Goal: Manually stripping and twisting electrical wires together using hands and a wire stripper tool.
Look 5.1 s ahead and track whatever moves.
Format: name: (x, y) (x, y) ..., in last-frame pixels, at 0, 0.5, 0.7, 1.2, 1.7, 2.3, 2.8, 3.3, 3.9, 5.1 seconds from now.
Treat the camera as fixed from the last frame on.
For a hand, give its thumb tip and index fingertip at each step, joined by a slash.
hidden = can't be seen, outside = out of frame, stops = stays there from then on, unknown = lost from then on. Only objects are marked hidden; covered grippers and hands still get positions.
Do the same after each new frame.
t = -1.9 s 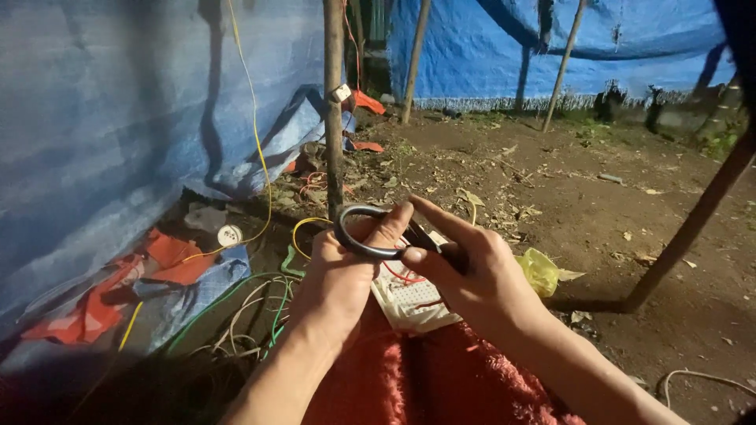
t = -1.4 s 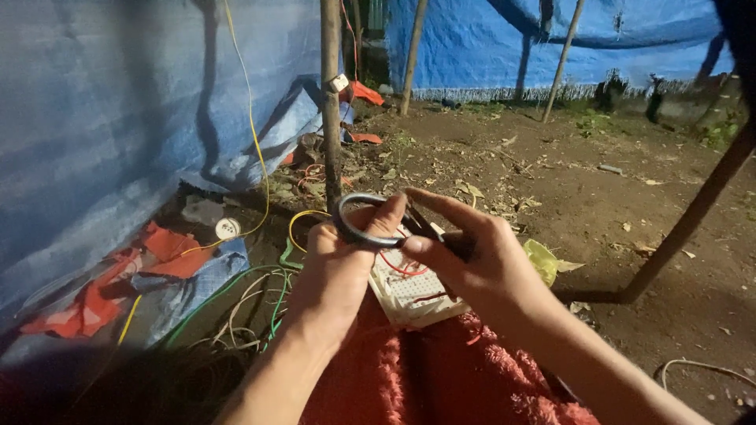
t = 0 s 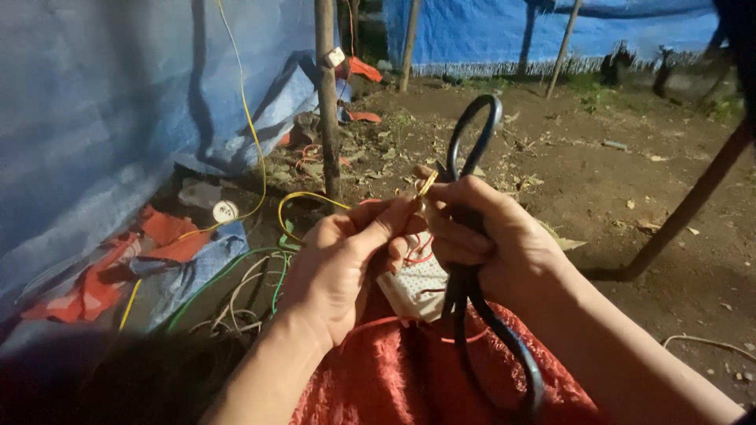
black loop-handled scissors: (465, 234) (451, 239) (448, 240) (458, 244) (465, 239) (466, 238) (475, 236) (481, 237) (502, 221) (475, 246)
white perforated electrical box with wires: (416, 274) (390, 261) (393, 261) (400, 263) (419, 275) (420, 280) (421, 280) (426, 277) (429, 265) (429, 265)
left hand: (400, 222)/(409, 210) (391, 237)/(407, 213) (397, 233)/(409, 212) (405, 242)/(416, 233) (418, 212)/(427, 209) (429, 225)/(432, 217) (430, 225)/(436, 223) (433, 216)/(424, 196) (389, 212)/(425, 207) (415, 218)/(421, 227)
right hand: (450, 185)/(450, 203) (442, 197)/(437, 206) (435, 198)/(420, 206) (449, 206)/(437, 217) (460, 191)/(429, 192) (468, 192)/(424, 187) (475, 184)/(427, 179) (477, 192)/(470, 199) (470, 172)/(452, 174) (443, 216)/(432, 141)

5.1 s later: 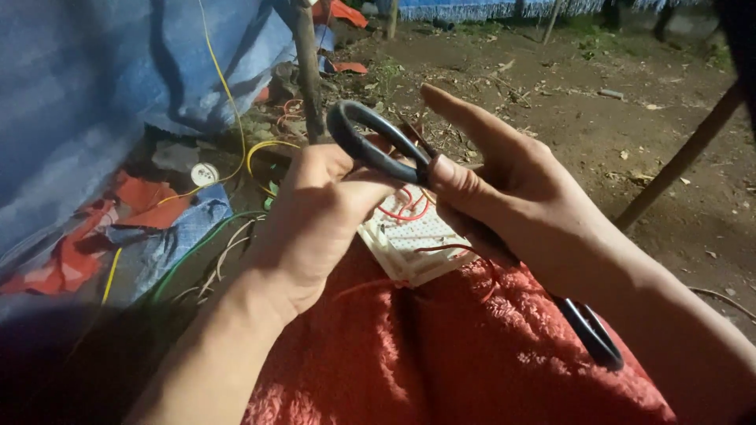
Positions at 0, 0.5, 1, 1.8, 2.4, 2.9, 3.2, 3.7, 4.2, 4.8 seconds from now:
left hand: (400, 179)/(408, 190) (411, 150)/(410, 180) (411, 147)/(419, 166) (420, 141)/(409, 199) (402, 156)/(402, 160) (409, 143)/(408, 169) (413, 141)/(415, 158) (416, 147)/(415, 160) (420, 141)/(407, 194) (417, 173)/(421, 162)
right hand: (433, 175)/(419, 87) (420, 183)/(407, 107) (422, 182)/(405, 117) (427, 182)/(410, 109) (420, 185)/(411, 106) (419, 181)/(406, 121) (421, 180)/(394, 135) (419, 183)/(398, 137) (406, 224)/(405, 170) (433, 202)/(420, 153)

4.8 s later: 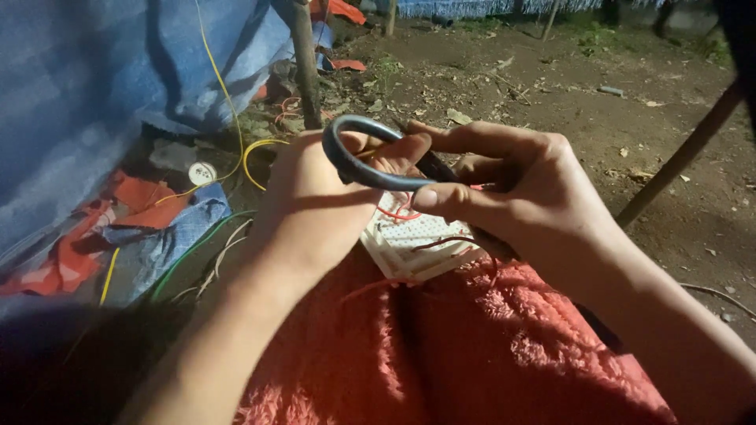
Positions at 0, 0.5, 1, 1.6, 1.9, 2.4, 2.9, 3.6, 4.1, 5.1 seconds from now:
black loop-handled scissors: (478, 207) (480, 205) (475, 194) (529, 192) (497, 199) (492, 219) (489, 217) (516, 171) (498, 207) (473, 212)
left hand: (414, 170)/(418, 160) (431, 136)/(415, 179) (428, 135)/(394, 186) (387, 116)/(413, 135) (401, 142)/(414, 155) (411, 138)/(420, 167) (402, 149)/(433, 142) (406, 137)/(408, 135) (418, 157)/(417, 168) (378, 194)/(397, 163)
right hand: (430, 200)/(418, 150) (439, 176)/(424, 133) (425, 184)/(433, 123) (486, 148)/(486, 100) (446, 180)/(449, 77) (441, 191)/(424, 93) (454, 189)/(422, 99) (482, 103)/(445, 92) (463, 156)/(452, 159) (446, 163)/(446, 162)

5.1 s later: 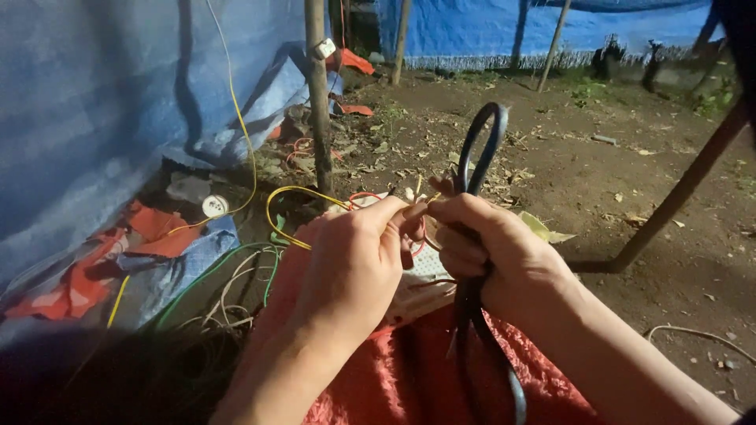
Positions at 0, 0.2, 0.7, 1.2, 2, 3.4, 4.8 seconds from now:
black loop-handled scissors: (470, 250) (465, 246) (463, 257) (454, 260) (443, 264) (440, 263) (444, 256)
left hand: (386, 232)/(403, 205) (397, 217)/(414, 228) (384, 240)/(410, 223) (387, 224)/(385, 228) (374, 226)/(379, 213) (360, 241)/(378, 200) (361, 236)/(376, 239)
right hand: (446, 206)/(446, 205) (454, 197)/(440, 214) (447, 213)/(435, 205) (423, 226)/(426, 214) (408, 239)/(406, 217) (408, 232)/(410, 207) (403, 229)/(411, 210)

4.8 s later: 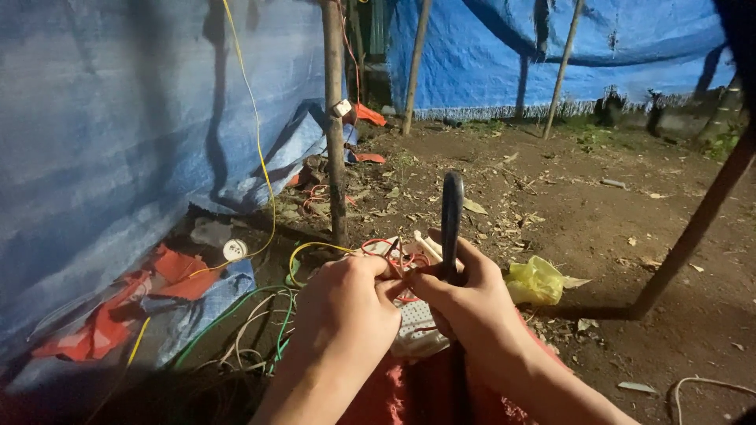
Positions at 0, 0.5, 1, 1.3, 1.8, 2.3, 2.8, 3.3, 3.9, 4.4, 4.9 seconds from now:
black loop-handled scissors: (454, 307) (448, 312) (446, 313) (451, 311) (457, 314) (466, 288) (466, 274) (438, 266) (457, 274) (478, 296) (464, 275)
yellow electrical wire: (310, 244) (310, 243) (311, 243) (311, 243) (310, 242) (313, 241) (313, 242) (307, 251) (316, 236) (312, 226) (314, 221)
left hand: (374, 286)/(389, 289) (361, 301)/(389, 298) (388, 276)/(388, 313) (364, 281)/(384, 282) (379, 299)/(405, 248) (393, 279)/(400, 272) (392, 268)/(404, 282) (369, 251)/(370, 257) (389, 261)/(391, 266) (400, 252)/(398, 275) (408, 247)/(412, 246)
right hand: (413, 281)/(421, 262) (414, 291)/(424, 245) (406, 303)/(419, 258) (414, 292)/(429, 263) (422, 289)/(429, 258) (422, 260)/(436, 226) (407, 256)/(414, 218) (388, 277)/(393, 194) (420, 300)/(401, 220) (430, 291)/(404, 231) (422, 300)/(407, 238)

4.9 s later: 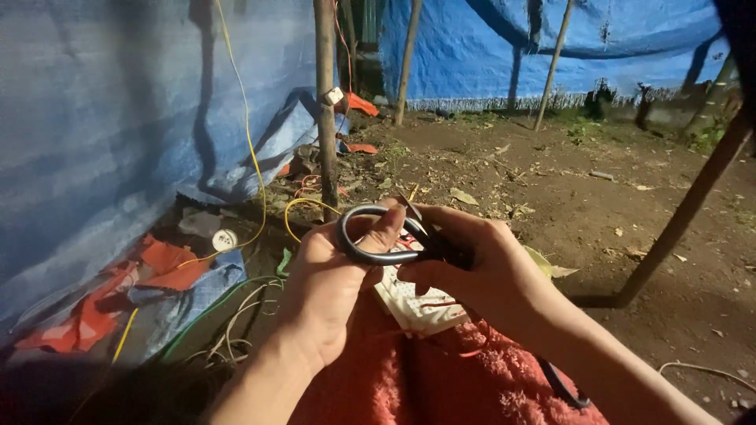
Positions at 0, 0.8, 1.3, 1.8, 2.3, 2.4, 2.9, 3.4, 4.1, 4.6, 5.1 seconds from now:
yellow electrical wire: (302, 199) (303, 200) (293, 217) stops
left hand: (398, 225)/(401, 225) (409, 225)/(415, 225) (400, 234)/(400, 225) (400, 232)/(400, 231) (398, 218)/(391, 256) (400, 220)/(399, 243) (408, 222)/(400, 242) (404, 224)/(405, 234) (402, 222)/(411, 242) (405, 214)/(407, 251) (406, 219)/(396, 257)
right hand: (412, 278)/(396, 218) (424, 277)/(417, 175) (418, 282)/(397, 195) (417, 277)/(404, 217) (419, 278)/(404, 200) (417, 280)/(402, 202) (405, 278)/(399, 220) (404, 269)/(402, 228) (408, 280)/(404, 192) (405, 281)/(401, 214) (406, 280)/(404, 227)

